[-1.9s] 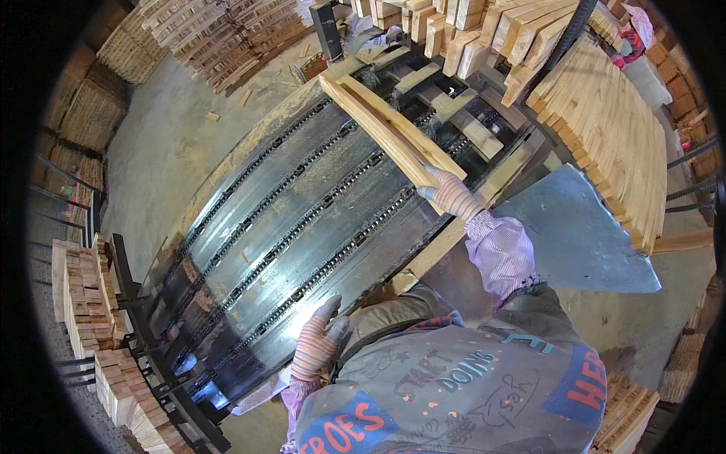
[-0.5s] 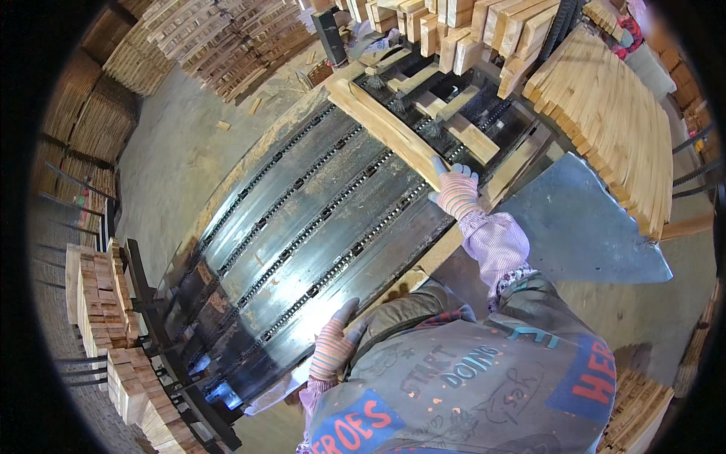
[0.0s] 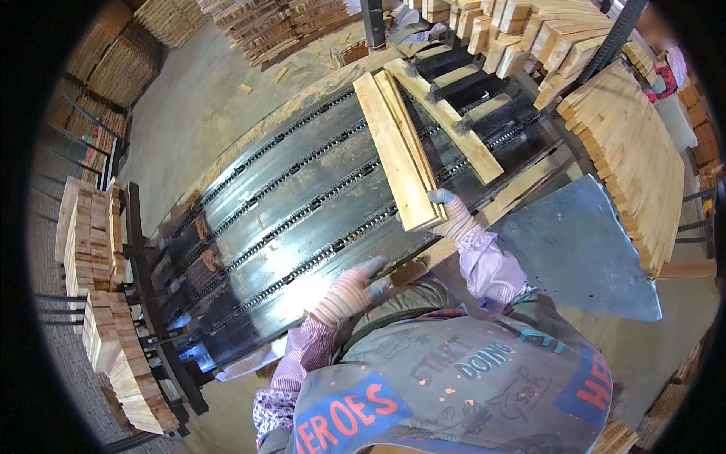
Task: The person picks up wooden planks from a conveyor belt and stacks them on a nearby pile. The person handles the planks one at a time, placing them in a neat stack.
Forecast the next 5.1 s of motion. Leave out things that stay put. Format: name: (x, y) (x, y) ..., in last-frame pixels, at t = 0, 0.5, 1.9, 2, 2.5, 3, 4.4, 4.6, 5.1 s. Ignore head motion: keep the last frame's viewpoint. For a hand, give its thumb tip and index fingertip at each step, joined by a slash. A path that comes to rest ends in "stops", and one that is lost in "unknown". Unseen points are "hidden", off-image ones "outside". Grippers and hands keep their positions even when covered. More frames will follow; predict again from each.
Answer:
bundle of wooden planks: (397, 148) (382, 157) (436, 105) (431, 107) (445, 105) (481, 87) (508, 63) (512, 58) (524, 55)
pinkish wooden plank: hidden hidden (414, 126) (414, 124) (423, 111) (418, 97) (489, 64) (495, 61) (483, 76)
pale wooden plank: (445, 119) (445, 119) (435, 105) (432, 106) (440, 103) hidden hidden hidden hidden
left hand: (387, 283)/(386, 260) (397, 211)/(393, 207) (456, 172)/(441, 167) (458, 168)/(441, 165) (479, 152)/(448, 139) (475, 147)/(461, 142) (538, 102)/(510, 97) (548, 92)/(516, 89) (533, 96)/(512, 102)
right hand: (430, 194)/(405, 190) (407, 223)/(396, 193) (464, 173)/(459, 145) (460, 176)/(463, 144) (481, 170)/(458, 135) (526, 135)/(493, 127) (551, 105)/(520, 88) (551, 105)/(521, 81) (559, 84)/(538, 87)

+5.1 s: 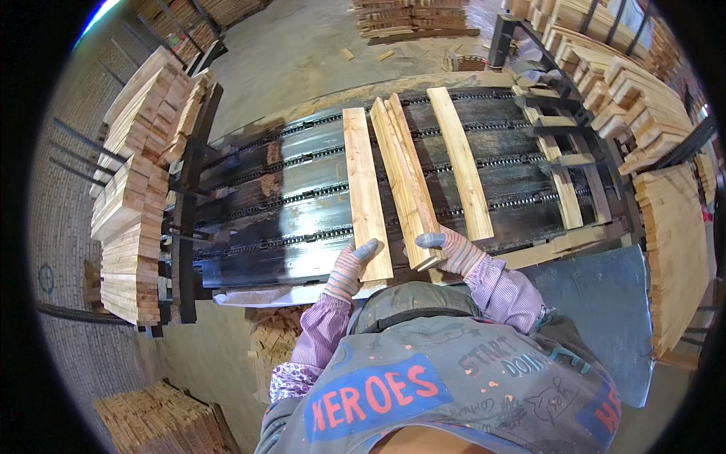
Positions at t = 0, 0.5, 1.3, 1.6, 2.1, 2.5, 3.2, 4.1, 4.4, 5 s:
bundle of wooden planks: (406, 179) (415, 146) (223, 0) (126, 37) (133, 69) (133, 79) hidden hidden hidden hidden
pinkish wooden plank: (365, 191) (98, 177) (111, 223) (125, 219) (125, 219) (125, 219) hidden hidden hidden hidden
long wooden plank: (462, 159) (462, 159) (462, 159) (462, 159) (462, 159) (462, 159) (331, 157) (433, 169) (458, 145) hidden
long wooden plank: (552, 157) (552, 157) (552, 157) hidden hidden hidden (452, 137) (464, 143) (512, 115) (541, 106)
tan wooden plank: hidden hidden hidden hidden hidden hidden (562, 123) (562, 123) (562, 123) (548, 103)
left hand: (373, 240)/(371, 232) (169, 215)/(125, 218) (144, 192)/(113, 193) (174, 206)/(147, 187) (275, 230)/(276, 216) (306, 240)/(302, 219) (346, 242)/(329, 208) (470, 236)/(460, 215) (509, 241)/(482, 204) (536, 202)/(504, 184)
right hand: (420, 238)/(407, 227) (460, 212)/(435, 203) (295, 98)/(297, 64) (184, 38)/(188, 11) (159, 43)/(166, 27) (271, 64)/(262, 42) (463, 241)/(487, 196) (470, 232)/(471, 207) (486, 219)/(498, 169) (572, 163)/(578, 121)

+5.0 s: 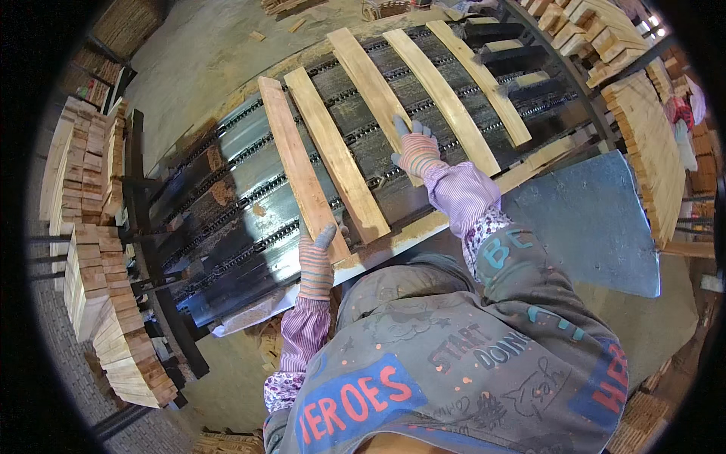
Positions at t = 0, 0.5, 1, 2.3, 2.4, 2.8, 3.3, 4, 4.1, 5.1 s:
long wooden plank: (302, 168) (331, 141) (379, 142) (412, 112) (410, 113) (410, 113) (411, 127) (373, 167) (368, 170) (71, 361)
tan wooden plank: (377, 100) (399, 117) (392, 124) (459, 97) (457, 98) (425, 105) (405, 128) (377, 158) (372, 161) hidden
yellowish wooden plank: (481, 82) (481, 82) (481, 82) (476, 91) (476, 90) (442, 89) (426, 118) (399, 148) (395, 150) (383, 90)
left hand: (333, 226)/(319, 209) (379, 223)/(340, 193) (372, 229)/(363, 197) (434, 170)/(386, 169) (435, 170)/(393, 170) (439, 179)/(401, 182) (436, 189)/(407, 171) (364, 199)/(367, 186) (360, 201)/(370, 185) unknown
right hand: (396, 157)/(399, 115) (436, 151)/(409, 129) (437, 164)/(408, 130) (493, 117)/(474, 109) (493, 122)/(473, 108) (456, 158)/(455, 117) (440, 171)/(435, 131) (409, 194)/(390, 157) (404, 197)/(386, 160) (409, 135)/(388, 111)

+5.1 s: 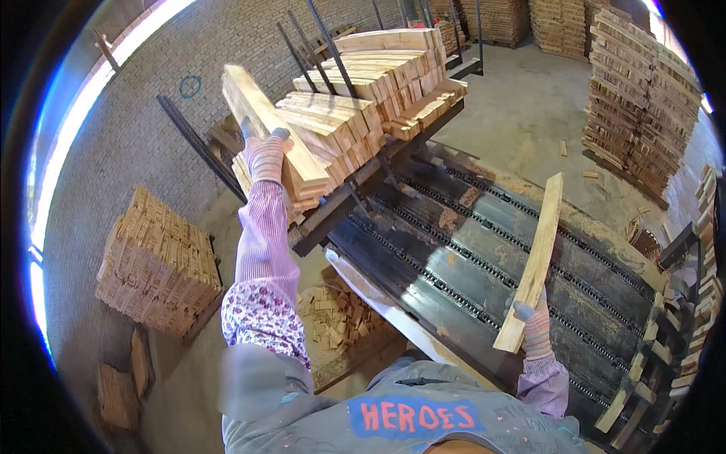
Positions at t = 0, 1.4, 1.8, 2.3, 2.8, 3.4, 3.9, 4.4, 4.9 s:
long wooden plank: (276, 131) (306, 144) (306, 144) hidden hidden hidden hidden hidden hidden
yellowish wooden plank: (537, 263) (332, 18) (360, 47) (384, 53) hidden hidden hidden hidden hidden
long wooden plank: hidden hidden hidden (579, 301) (576, 302) (576, 315) (604, 317) (623, 335) (647, 335)
left hand: (287, 132)/(250, 120) (357, 174)/(361, 147) (319, 153)/(348, 143) (413, 268)/(431, 261) (476, 355)/(487, 350) (529, 364)/(534, 358) (572, 366)/(569, 357) (589, 385)/(585, 356) (616, 369)/(610, 356)
right hand: (518, 303)/(530, 280) (393, 31)/(387, 18) (406, 46)/(405, 31) (517, 323)/(528, 316) (528, 360)/(559, 358) (563, 391)/(590, 381) (593, 395)/(593, 374) (603, 381)/(609, 362) (652, 370)/(649, 361)

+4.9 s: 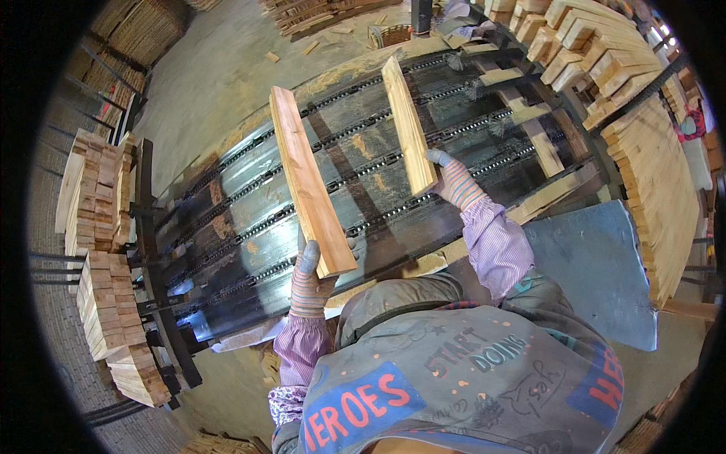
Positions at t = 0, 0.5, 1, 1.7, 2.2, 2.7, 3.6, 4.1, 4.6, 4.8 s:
long wooden plank: (304, 184) (320, 176) (323, 186) (353, 172) (343, 171) (346, 174) (331, 183) (350, 176) (357, 163) (366, 159)
reddish wooden plank: (314, 182) (325, 173) (326, 187) (355, 171) (352, 168) (354, 175) (333, 182) (350, 176) (360, 163) (369, 157)
yellowish wooden plank: (408, 125) (378, 153) (429, 124) (471, 147) (437, 163) (403, 175) hidden hidden hidden hidden
tan wooden plank: (524, 113) (524, 113) (524, 113) (490, 137) (453, 154) (429, 172) hidden hidden hidden hidden
rough-edged orange wooden plank: hidden hidden (566, 129) (566, 129) (566, 129) (566, 129) (428, 124) (454, 115) (462, 137) (455, 143)
pale wooden plank: hidden hidden hidden hidden (550, 121) (550, 121) (550, 121) (493, 112) (506, 141) (509, 147)
left hand: (309, 244)/(323, 222) (317, 232)/(336, 215) (325, 245)/(341, 230) (363, 247)/(367, 225) (367, 240)/(365, 218) (379, 239)/(358, 209) (347, 251)/(351, 226) (363, 249)/(367, 224) (375, 226)/(377, 204) (394, 217)/(372, 186)
right hand: (421, 157)/(416, 150) (409, 204)/(389, 181) (465, 193)/(458, 155) (471, 187)/(459, 178) (442, 209)/(426, 195) (397, 228)/(388, 203) (430, 191)/(442, 156) (462, 174)/(471, 139) (457, 166)/(430, 169) (439, 177)/(416, 177)

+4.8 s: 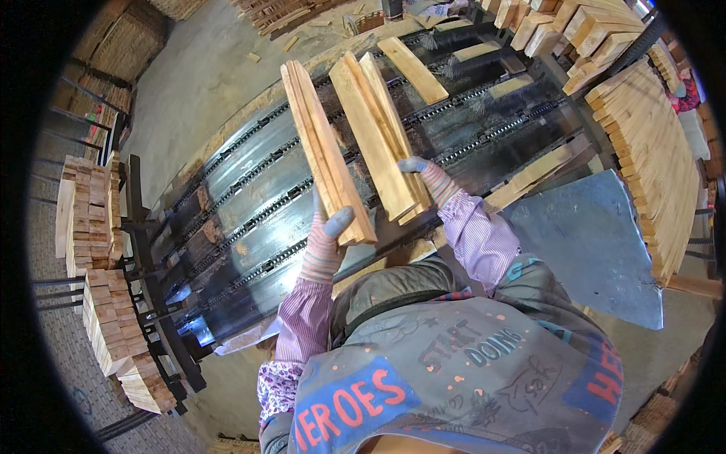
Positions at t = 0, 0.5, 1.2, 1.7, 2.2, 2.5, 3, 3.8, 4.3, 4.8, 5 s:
long wooden plank: (320, 157) (334, 163) (306, 153) (256, 215) (84, 392) (113, 403) (112, 391) (94, 365) (94, 365) hidden hidden
rough-edged orange wooden plank: (395, 131) (364, 132) (348, 111) (370, 62) (242, 103) (247, 125) (93, 167) (50, 202) hidden hidden hidden
short wooden plank: (413, 70) (413, 70) (413, 70) (413, 70) (413, 70) (413, 70) (413, 70) (413, 70) (413, 70) (219, 129) (271, 116)
short pale wooden plank: hidden hidden (428, 73) (428, 73) (428, 73) (428, 73) (428, 73) (428, 73) (428, 73) (428, 73) (275, 121)
left hand: (349, 213)/(332, 183) (336, 198)/(354, 195) (355, 225)/(317, 213) (277, 270)/(271, 248) (113, 381)/(113, 404) (105, 359)/(113, 387) (128, 364)/(112, 381) (107, 389)/(108, 382) (107, 394)/(116, 389) (103, 404)/(100, 400) (109, 415)/(100, 414)
right hand: (398, 166)/(379, 168) (365, 189)/(366, 149) (378, 144)/(365, 142) (375, 167)/(375, 147) (363, 145)/(362, 127) (377, 160)/(374, 143) (193, 152)/(192, 117) (62, 166)/(59, 160) (223, 189)/(230, 148) (284, 155)/(293, 121) (321, 154)/(326, 119)

